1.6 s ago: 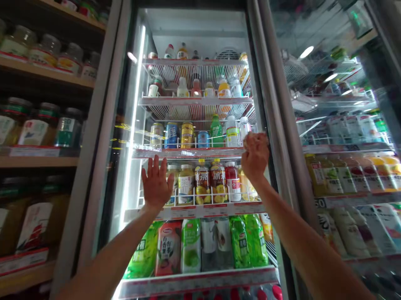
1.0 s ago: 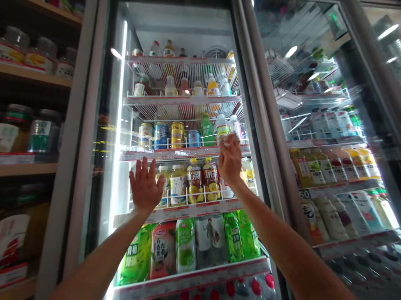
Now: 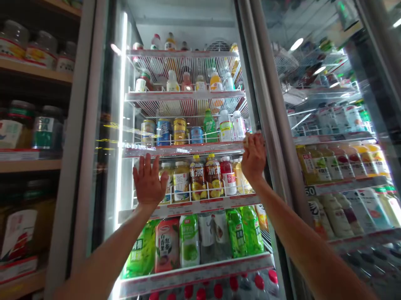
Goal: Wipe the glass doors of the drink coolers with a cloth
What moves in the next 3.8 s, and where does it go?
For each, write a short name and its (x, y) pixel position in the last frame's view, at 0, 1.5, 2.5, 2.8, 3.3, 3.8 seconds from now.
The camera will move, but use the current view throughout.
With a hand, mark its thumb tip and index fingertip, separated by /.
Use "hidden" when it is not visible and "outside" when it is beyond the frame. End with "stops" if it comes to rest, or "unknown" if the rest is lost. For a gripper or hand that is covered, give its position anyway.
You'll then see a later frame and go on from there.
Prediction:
small beige cloth: (253, 139) (250, 148) (247, 147) (226, 160) (238, 155) (250, 144)
right hand: (244, 151)/(246, 136) (243, 161)/(244, 144) (238, 161)/(239, 144) (228, 172)/(222, 157) (236, 168)/(233, 152) (244, 155)/(243, 140)

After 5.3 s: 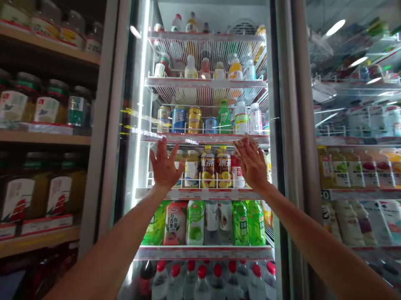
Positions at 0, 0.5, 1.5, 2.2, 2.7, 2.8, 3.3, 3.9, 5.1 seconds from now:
small beige cloth: (245, 147) (250, 133) (267, 140) (266, 138) (235, 129) (235, 130) (267, 129) (254, 123) (245, 128)
left hand: (185, 160)/(179, 144) (185, 160)/(179, 144) (185, 160)/(179, 143) (186, 160)/(175, 142) (186, 160)/(177, 143) (185, 159)/(178, 144) (184, 159)/(178, 144) (185, 159)/(178, 144) (182, 159)/(164, 141)
right hand: (247, 157)/(242, 141) (242, 146)/(243, 127) (259, 152)/(259, 134) (259, 150)/(262, 132) (227, 142)/(227, 123) (230, 143)/(227, 125) (256, 139)/(263, 122) (243, 135)/(247, 116) (241, 142)/(240, 124)

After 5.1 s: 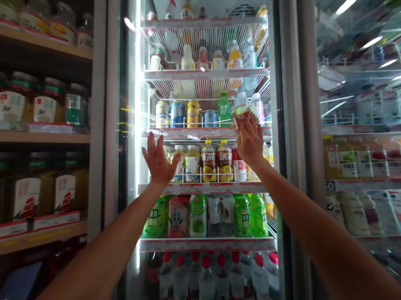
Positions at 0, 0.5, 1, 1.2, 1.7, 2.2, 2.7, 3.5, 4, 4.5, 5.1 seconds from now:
small beige cloth: (244, 119) (243, 117) (249, 125) (260, 124) (217, 149) (234, 117) (228, 127) (209, 143) (218, 162) (218, 182) (276, 168)
left hand: (180, 154)/(161, 136) (178, 157)/(160, 138) (177, 159)/(165, 140) (176, 159)/(171, 143) (176, 158)/(174, 146) (176, 158)/(174, 145) (176, 158)/(174, 145) (176, 158)/(174, 145) (176, 158)/(174, 145) (176, 159)/(173, 145) (172, 183)/(171, 167)
right hand: (240, 134)/(239, 115) (238, 131)/(239, 112) (245, 139)/(243, 120) (252, 136)/(255, 117) (223, 158)/(213, 142) (228, 131)/(227, 112) (224, 142)/(219, 122) (211, 161)/(200, 145) (222, 172)/(213, 159) (231, 181)/(218, 173) (271, 184)/(270, 169)

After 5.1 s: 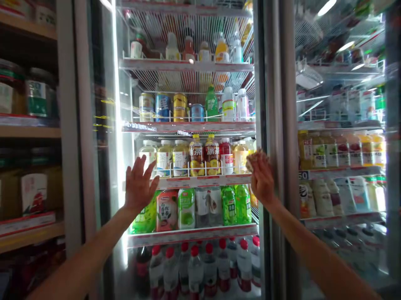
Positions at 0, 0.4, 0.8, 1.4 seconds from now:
small beige cloth: (256, 161) (195, 190) (154, 215) (110, 205)
left hand: (157, 178)/(155, 162) (136, 206)/(133, 190) (112, 227)/(113, 210) (71, 253)/(69, 236)
right hand: (252, 176)/(251, 162) (204, 194)/(188, 185) (162, 215)/(144, 210) (117, 217)/(98, 212)

